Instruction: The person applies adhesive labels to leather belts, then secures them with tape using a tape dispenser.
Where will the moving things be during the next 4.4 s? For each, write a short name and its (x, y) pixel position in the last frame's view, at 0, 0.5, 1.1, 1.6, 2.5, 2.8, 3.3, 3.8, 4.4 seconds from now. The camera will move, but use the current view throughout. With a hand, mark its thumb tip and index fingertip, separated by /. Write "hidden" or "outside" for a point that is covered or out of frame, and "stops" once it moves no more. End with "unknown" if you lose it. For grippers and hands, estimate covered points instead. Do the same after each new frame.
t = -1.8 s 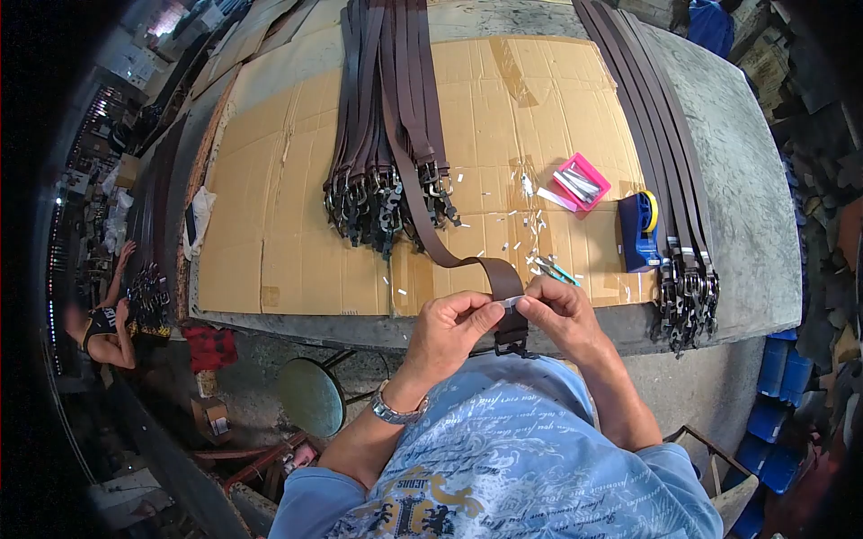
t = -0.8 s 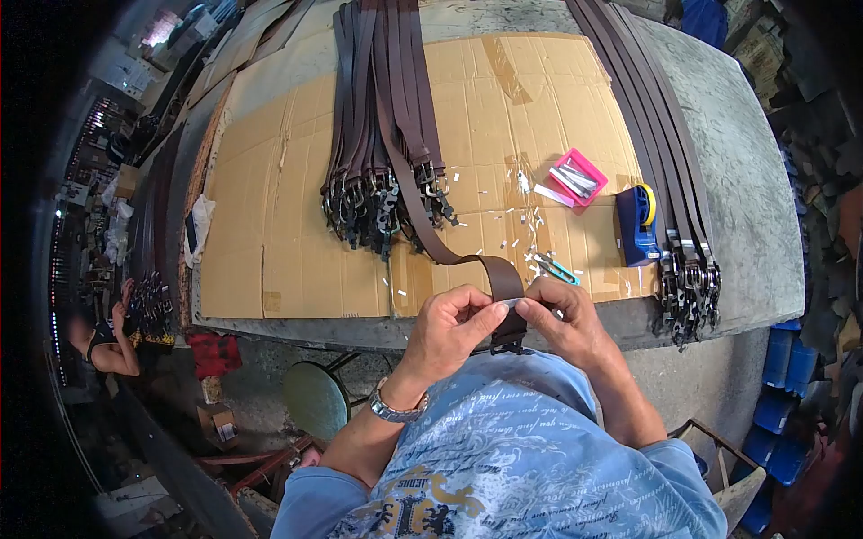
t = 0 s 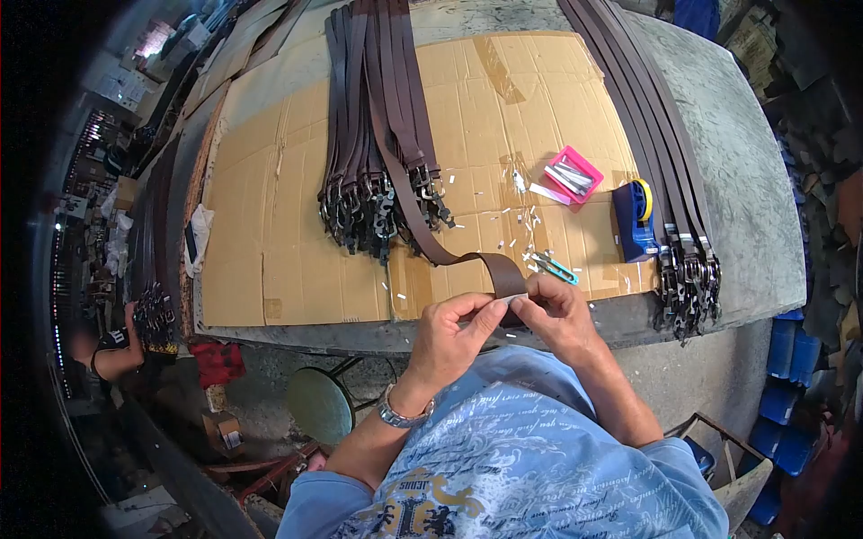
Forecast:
brown leather belt: (419, 229) (447, 223) (537, 212) (511, 213) hidden hidden (498, 222) (475, 226) (458, 241)
white label strip: (510, 299) (540, 296) (607, 281) (585, 279) hidden hidden (588, 284) (565, 298) (553, 301)
left hand: (500, 305)/(495, 310) (531, 301)/(523, 308) (599, 291)/(594, 295) (582, 286)/(576, 296) unknown
right hand: (515, 302)/(515, 308) (551, 291)/(549, 304) (612, 281)/(615, 290) (661, 262)/(658, 256) (652, 257)/(654, 254) (648, 257)/(658, 252) (624, 282)/(624, 273) (576, 293)/(571, 296) (579, 312)/(594, 290)

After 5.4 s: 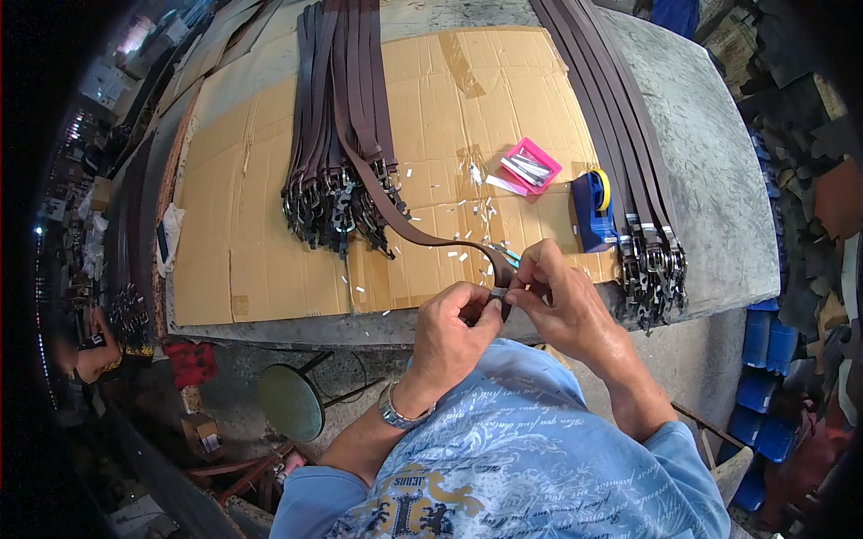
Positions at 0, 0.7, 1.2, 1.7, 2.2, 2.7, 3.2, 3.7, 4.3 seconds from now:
brown leather belt: (401, 225) (403, 221) (406, 226) (403, 225) (395, 231) (369, 225) (356, 222) (354, 210) (354, 213)
white label strip: (498, 292) (502, 294) (499, 286) (495, 285) (486, 293) (449, 289) (431, 277) (424, 260) (423, 264)
left hand: (496, 306)/(489, 306) (502, 304)/(493, 303) (491, 300)/(486, 303) (487, 298)/(483, 303) (473, 302)/(476, 308) (437, 297)/(443, 302) (427, 292)/(437, 292) (411, 267)/(419, 274) (410, 272)/(415, 282)
right hand: (516, 296)/(534, 273) (515, 293)/(536, 269) (541, 278)/(543, 273) (508, 288)/(506, 294) (498, 301)/(496, 282) (462, 303)/(461, 279) (444, 291)/(439, 268) (435, 274)/(445, 250) (432, 268)/(442, 247)

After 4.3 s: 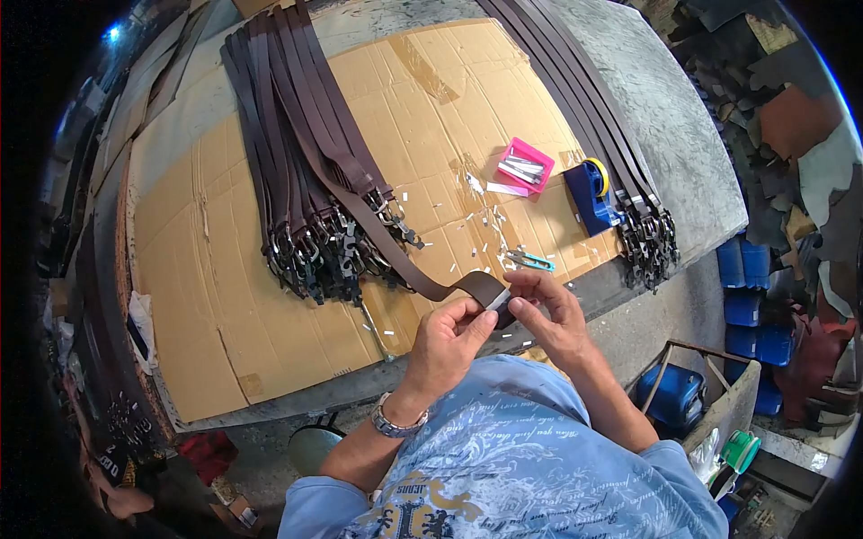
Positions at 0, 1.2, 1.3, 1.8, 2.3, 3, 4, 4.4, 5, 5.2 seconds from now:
brown leather belt: (401, 264) (417, 259) (417, 254) (434, 250) (447, 242) (426, 269) (418, 276) (419, 278) (416, 275) (420, 272)
white label strip: (498, 300) hidden hidden hidden (512, 306) (521, 299) (513, 316) (514, 320) (507, 313) (512, 312)
left hand: (491, 313)/(492, 320) (500, 309)/(506, 309) (505, 319)/(507, 317) (500, 313)/(502, 309) (521, 317)/(516, 298) (522, 325)/(525, 301) (514, 341)/(516, 305) (519, 337)/(518, 315) (499, 323)/(503, 317) (505, 321)/(506, 322)
right hand: (512, 304)/(509, 278) (590, 264)/(587, 256) (611, 248)/(608, 243) (611, 212)/(610, 209) (620, 230)/(625, 225) (562, 317)/(565, 284) (533, 319)/(538, 295) (534, 323)/(537, 299) (586, 294)/(588, 275) (556, 323)/(559, 310)

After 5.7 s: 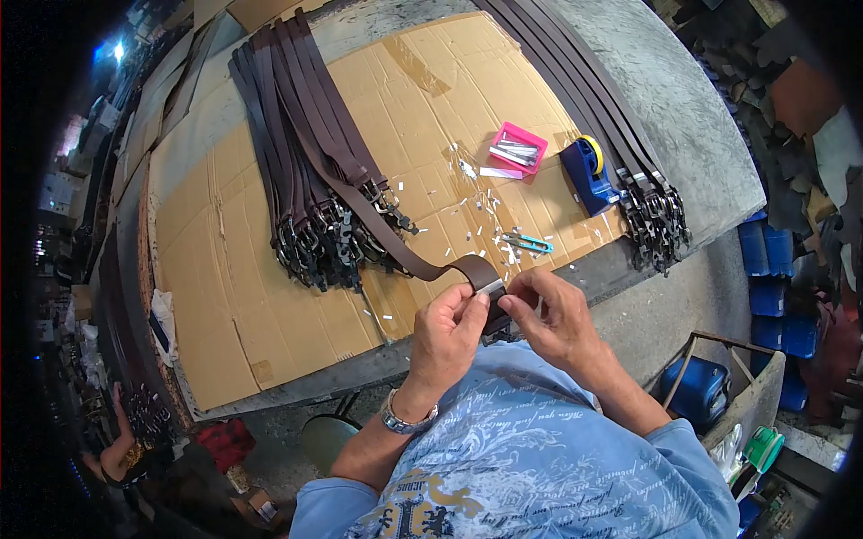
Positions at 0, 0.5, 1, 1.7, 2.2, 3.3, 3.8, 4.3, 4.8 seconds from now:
brown leather belt: (396, 248) (395, 249) (396, 247) (399, 247) (397, 246) (466, 178) (495, 181) (486, 173) (494, 189)
white label strip: (491, 288) (495, 292) (498, 294) (497, 297) hidden hidden (624, 271) (602, 235) (599, 240)
left hand: (484, 295)/(486, 297) (487, 300)/(490, 304) (489, 305)/(491, 306) (486, 305)/(495, 302) (490, 304)/(496, 299) (587, 292)/(599, 289) (622, 274)/(631, 270) (592, 241)/(601, 239) (599, 241)/(587, 228)
right hand: (506, 304)/(520, 292) (514, 300)/(524, 296) (516, 297)/(528, 295) (503, 297)/(509, 295) (523, 292)/(508, 297) (589, 222)/(596, 246) (629, 190)/(620, 217) (624, 220)/(602, 223) (618, 255)/(610, 238)

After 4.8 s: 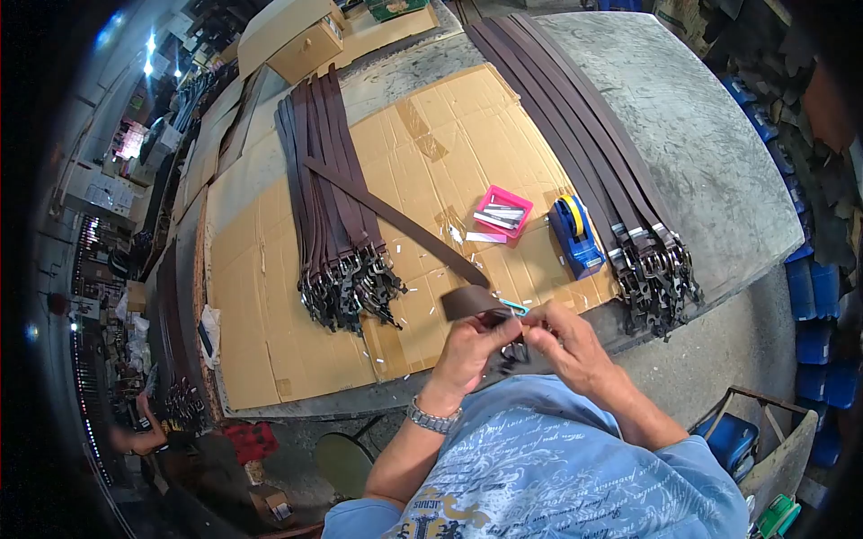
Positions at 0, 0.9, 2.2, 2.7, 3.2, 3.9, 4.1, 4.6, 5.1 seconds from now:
brown leather belt: (452, 261) (407, 273) (440, 263) (525, 178) (606, 100) (593, 122) (593, 122) (593, 122) hidden
white label strip: (500, 324) (501, 330) (648, 445) hidden hidden hidden hidden hidden hidden
left hand: (511, 322)/(514, 306) (396, 269)/(409, 262) (344, 93)/(352, 102) unknown
right hand: (525, 338)/(528, 319) (540, 356)/(532, 346) (628, 460)/(625, 457) unknown

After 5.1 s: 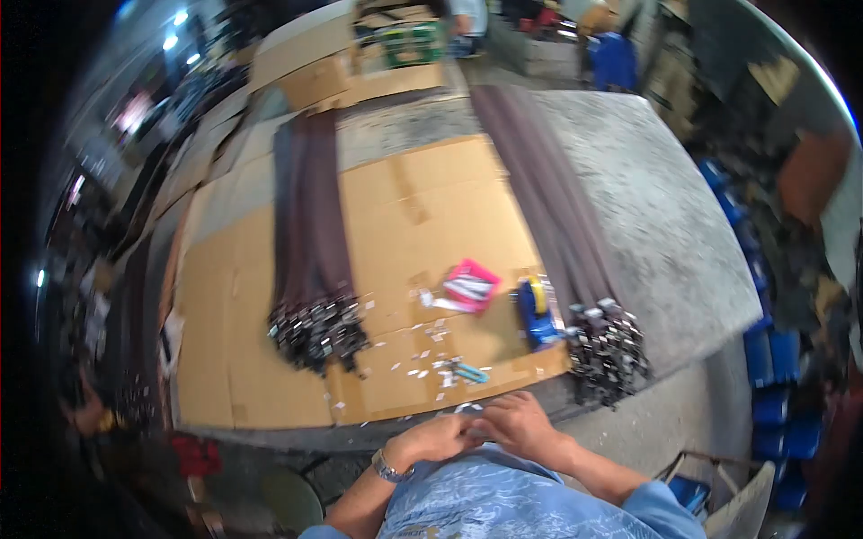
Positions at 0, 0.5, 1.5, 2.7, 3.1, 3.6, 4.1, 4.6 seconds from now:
brown leather belt: hidden (290, 234) (311, 263) (345, 281) (360, 272) (363, 277) (360, 279) (366, 291)
white label strip: (452, 306) (452, 306) (452, 306) (452, 306) (452, 306) (452, 306) (441, 303) (447, 349)
left hand: (475, 448)/(480, 433) (322, 326)/(319, 321) (356, 358)/(356, 339) (390, 395)/(390, 384) (408, 381)/(410, 384) (402, 380)/(404, 383) (408, 387)/(410, 390) (416, 387)/(416, 379)
right hand: (479, 427)/(484, 423) (444, 445)/(451, 446) (380, 398)/(382, 379) (401, 411)/(413, 383) (444, 425)/(447, 407) (489, 435)/(485, 431) (450, 315)/(446, 300) (451, 343)/(449, 330)

